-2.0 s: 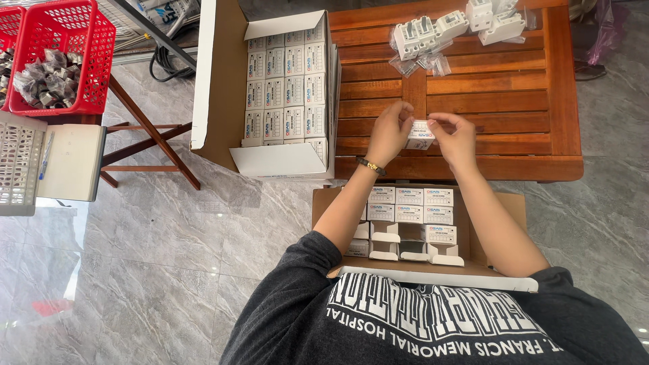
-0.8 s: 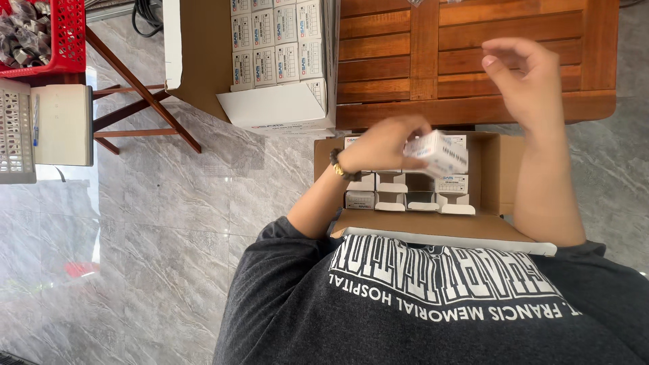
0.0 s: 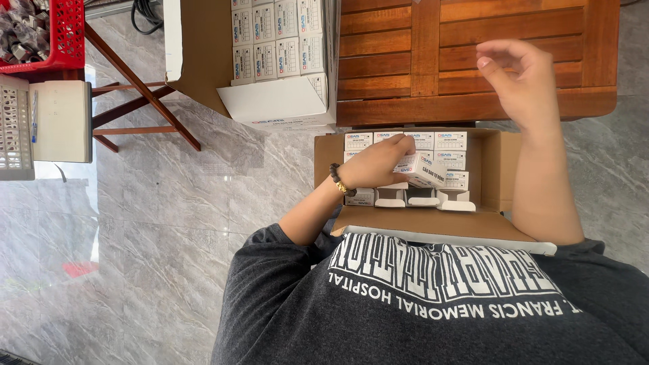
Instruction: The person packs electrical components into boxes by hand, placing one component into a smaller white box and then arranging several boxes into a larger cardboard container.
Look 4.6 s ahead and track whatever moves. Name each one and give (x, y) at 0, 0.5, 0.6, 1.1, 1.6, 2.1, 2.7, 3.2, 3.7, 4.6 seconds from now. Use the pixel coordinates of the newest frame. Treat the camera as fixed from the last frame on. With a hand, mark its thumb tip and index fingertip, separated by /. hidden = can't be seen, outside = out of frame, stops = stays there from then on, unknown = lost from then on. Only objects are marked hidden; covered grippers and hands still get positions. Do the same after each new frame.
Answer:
small white printed box: (422, 170) (415, 173) (417, 177) (423, 183) (418, 184) stops
small white box with open flap: (392, 186) hidden hidden hidden (391, 185) (398, 170) (459, 33) (436, 31) (444, 26) (444, 26)
left hand: (410, 180)/(409, 158) (397, 188)/(398, 164) (399, 191)/(406, 167) (416, 170)/(425, 166) (387, 190)/(388, 169) (411, 146)/(403, 145) (450, 64)/(448, 66) (428, 83)/(430, 85) (433, 20)/(434, 9) outside
right hand: (480, 58)/(478, 50) (477, 60)/(475, 51) (473, 61)/(470, 53) (478, 63)/(476, 53) (473, 65)/(471, 55) (466, 73)/(462, 60) (473, 44)/(477, 27) (446, 73)/(441, 59) (432, 98)/(434, 74) (424, 108)/(439, 67)

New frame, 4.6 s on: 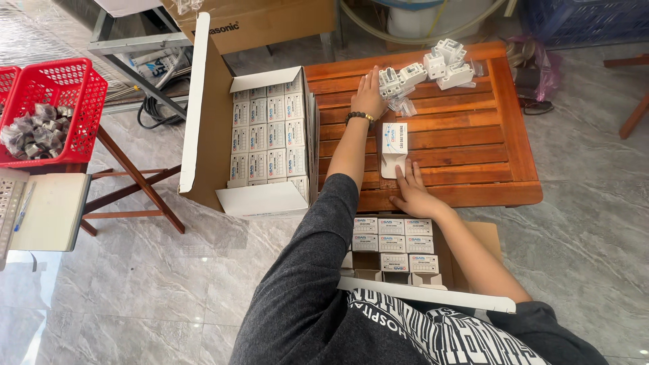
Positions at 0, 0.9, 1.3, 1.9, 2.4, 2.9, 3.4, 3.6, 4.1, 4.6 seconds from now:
white circuit breaker: (379, 83) (396, 110) (402, 151) (404, 161) (412, 168) (420, 174) (416, 174) (406, 171) (395, 176) (407, 171)
left hand: (389, 100)/(377, 64) (412, 117)/(378, 95) (423, 162)/(395, 123) (393, 166)/(385, 142) (393, 171)/(396, 149) (402, 176)/(408, 156) (401, 177)/(407, 157) (398, 177)/(398, 154) (402, 173)/(386, 159) (400, 182)/(393, 150)
right hand: (390, 198)/(398, 166) (388, 196)/(395, 168) (432, 159)/(423, 149) (424, 162)/(413, 154) (430, 166)/(424, 147) (415, 169)/(431, 158) (432, 168)/(426, 159) (434, 171)/(417, 157) (413, 177)/(403, 160) (433, 169)/(423, 151)

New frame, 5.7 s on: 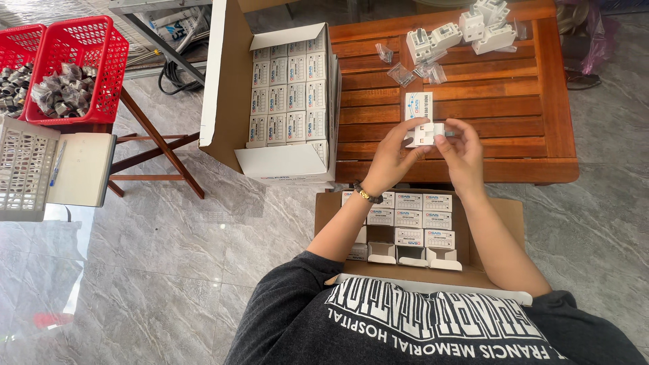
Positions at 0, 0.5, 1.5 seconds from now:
white circuit breaker: (429, 134) (438, 130) (443, 134)
right hand: (438, 135)/(448, 119) (458, 131)/(447, 122) (472, 132)/(449, 119)

